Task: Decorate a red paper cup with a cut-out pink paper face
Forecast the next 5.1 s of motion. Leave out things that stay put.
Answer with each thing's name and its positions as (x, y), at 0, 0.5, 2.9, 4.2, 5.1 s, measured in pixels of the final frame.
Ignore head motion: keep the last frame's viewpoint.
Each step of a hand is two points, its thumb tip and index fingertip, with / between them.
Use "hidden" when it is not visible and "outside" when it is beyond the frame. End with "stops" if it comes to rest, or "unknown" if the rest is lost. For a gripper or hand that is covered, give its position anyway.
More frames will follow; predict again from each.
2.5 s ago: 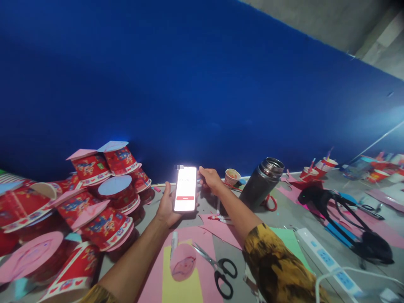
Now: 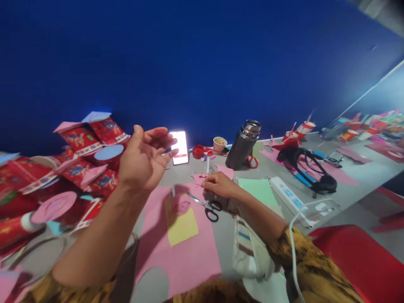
pink paper circle with drawn face: (181, 204) (181, 204) (179, 212) (184, 211) (191, 208)
red paper cup: (90, 214) (90, 214) (90, 214) (90, 214) (164, 223)
left hand: (136, 126)/(163, 133) (164, 211)/(164, 210) (180, 220)/(170, 223) unknown
right hand: (200, 186)/(204, 193) (192, 203)/(196, 209) (191, 210)/(192, 211) (190, 212)/(196, 214) (191, 221)/(184, 198)

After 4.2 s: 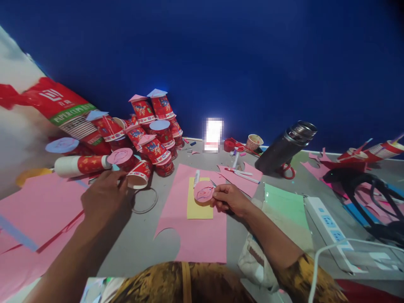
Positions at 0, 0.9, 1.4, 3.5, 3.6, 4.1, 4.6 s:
red paper cup: (140, 174) (188, 195) (191, 206) hidden (174, 187) stops
right hand: (211, 194)/(215, 198) (212, 201)/(208, 180) (205, 212)/(205, 193) (242, 174)/(240, 177) (241, 174)/(238, 178) (208, 176)/(208, 179) (198, 172)/(196, 171)

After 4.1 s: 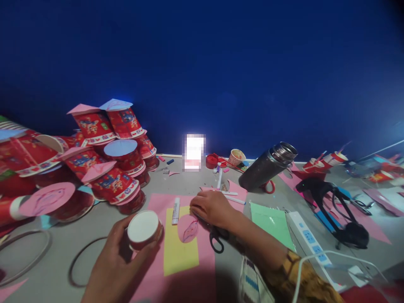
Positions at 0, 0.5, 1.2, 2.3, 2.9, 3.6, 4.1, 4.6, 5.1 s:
red paper cup: (144, 232) (142, 232) (154, 243) (154, 249) (159, 257) (149, 249) (150, 251) (159, 264) (159, 268)
white glue stick: (176, 211) (173, 205) (163, 230) (162, 237) (168, 240) (178, 214) (169, 230) (169, 241) (167, 256)
left hand: (157, 231)/(141, 218) (153, 234)/(141, 216) (155, 256)/(163, 225) (161, 258)/(165, 233) (163, 273)/(171, 249) (156, 258)/(155, 229) (158, 256)/(162, 233) (167, 270)/(173, 249) (165, 276)/(173, 256)
right hand: (192, 206)/(192, 208) (179, 204)/(177, 203) (163, 238)/(159, 230) (164, 238)/(161, 232) (171, 243)/(166, 238) (176, 216)/(181, 209) (172, 229)/(173, 221) (173, 242)/(170, 234) (172, 256)/(168, 247)

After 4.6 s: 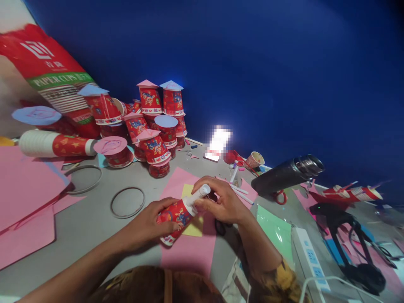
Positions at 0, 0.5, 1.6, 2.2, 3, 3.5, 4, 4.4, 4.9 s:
pink paper circle with drawn face: (200, 206) (200, 206) (200, 206) (200, 206) (200, 206) (200, 206) (200, 206) (196, 207) (208, 193)
red paper cup: (176, 218) (175, 221) (174, 206) (178, 212) (168, 193) (170, 195) (171, 197) (171, 197) (174, 196)
white glue stick: (199, 194) (199, 202) (213, 180) (219, 172) (197, 186) stops
left hand: (182, 223)/(186, 213) (180, 226)/(185, 218) (177, 219)/(181, 194) (183, 222)/(186, 199) (175, 196)/(171, 184) (177, 197)/(174, 185) (179, 199)/(176, 187) (177, 198)/(175, 186) (182, 205)/(175, 185)
right hand: (194, 202)/(193, 196) (193, 211)/(190, 204) (201, 185)/(204, 183) (206, 178)/(208, 174) (197, 201)/(200, 189) (198, 222)/(197, 197) (197, 223)/(199, 202) (190, 219)/(185, 193) (203, 186)/(202, 182)

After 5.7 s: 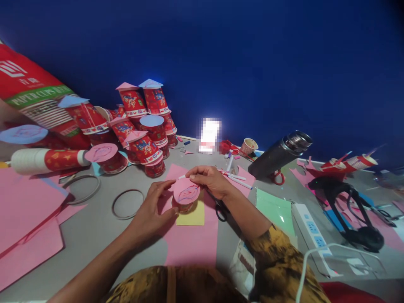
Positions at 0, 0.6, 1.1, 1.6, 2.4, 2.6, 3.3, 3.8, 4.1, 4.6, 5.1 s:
left hand: (176, 206)/(176, 183) (175, 195)/(170, 204) (176, 195)/(167, 205) (176, 194)/(167, 204) (177, 196)/(169, 204) (177, 195)/(169, 204) (174, 195)/(169, 200) (179, 209)/(176, 184) (174, 192)/(173, 181) (179, 182)/(174, 179) (172, 183)/(169, 179)

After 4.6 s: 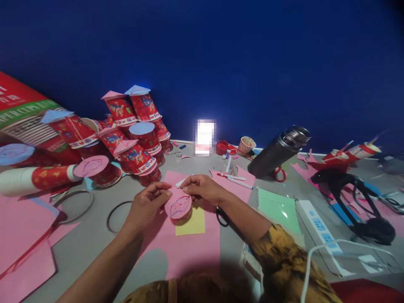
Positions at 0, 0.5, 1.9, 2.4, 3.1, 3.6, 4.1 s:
pink paper circle with drawn face: (178, 205) (175, 197) (153, 180) (158, 183) (167, 184) (161, 181) (168, 185)
left hand: (175, 190)/(170, 187) (167, 192)/(164, 189) (135, 165)/(161, 163) (152, 168)/(166, 165) (165, 173)/(167, 166) (154, 166)/(166, 167) (168, 178)/(169, 170)
right hand: (181, 191)/(182, 188) (183, 183)/(184, 183) (188, 181)/(189, 178) (173, 188)/(175, 182) (175, 184)/(178, 179) (177, 182)/(182, 177) (177, 182)/(182, 179)

